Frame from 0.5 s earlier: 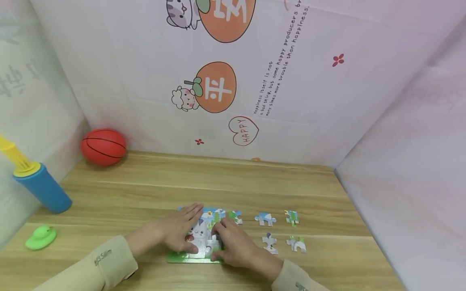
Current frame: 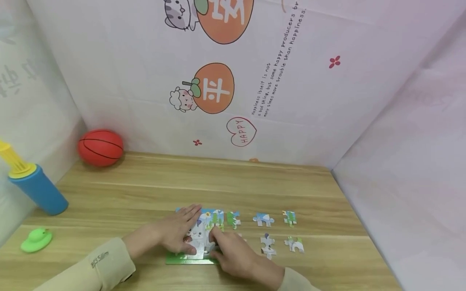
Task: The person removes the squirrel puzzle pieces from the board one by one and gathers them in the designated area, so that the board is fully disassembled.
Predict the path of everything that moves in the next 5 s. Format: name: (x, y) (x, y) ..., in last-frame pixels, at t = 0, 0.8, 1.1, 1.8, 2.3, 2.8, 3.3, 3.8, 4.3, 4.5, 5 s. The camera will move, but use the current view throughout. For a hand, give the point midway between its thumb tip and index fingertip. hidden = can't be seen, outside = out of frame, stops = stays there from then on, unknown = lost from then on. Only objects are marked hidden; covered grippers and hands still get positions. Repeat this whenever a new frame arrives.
green and white squirrel tail corner puzzle piece: (210, 248) (287, 275) (300, 280) (306, 278) stops
right hand: (214, 248) (292, 272) (308, 278) (305, 272) (303, 270) (287, 247) (213, 240) (195, 250) (196, 253) (196, 252) (203, 252)

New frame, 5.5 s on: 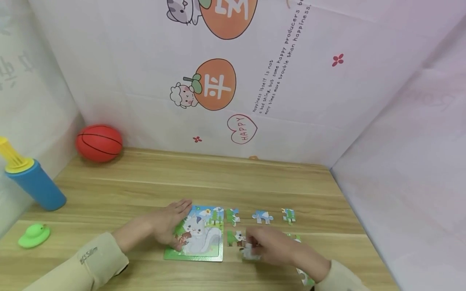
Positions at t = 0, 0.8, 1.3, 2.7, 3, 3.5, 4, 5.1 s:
white squirrel body edge puzzle piece: (250, 252) (272, 276) (271, 276) hidden (274, 271) (274, 271) hidden hidden
green and brown corner puzzle piece: (175, 251) (175, 251) (175, 251) (175, 251) (171, 248) (170, 248) (174, 249) (233, 270)
left hand: (192, 228) (192, 228) (192, 228) (176, 231) (176, 232) unknown
right hand: (254, 252) (277, 273) (274, 274) (184, 246) (181, 252) (180, 254) (187, 258) (234, 277)

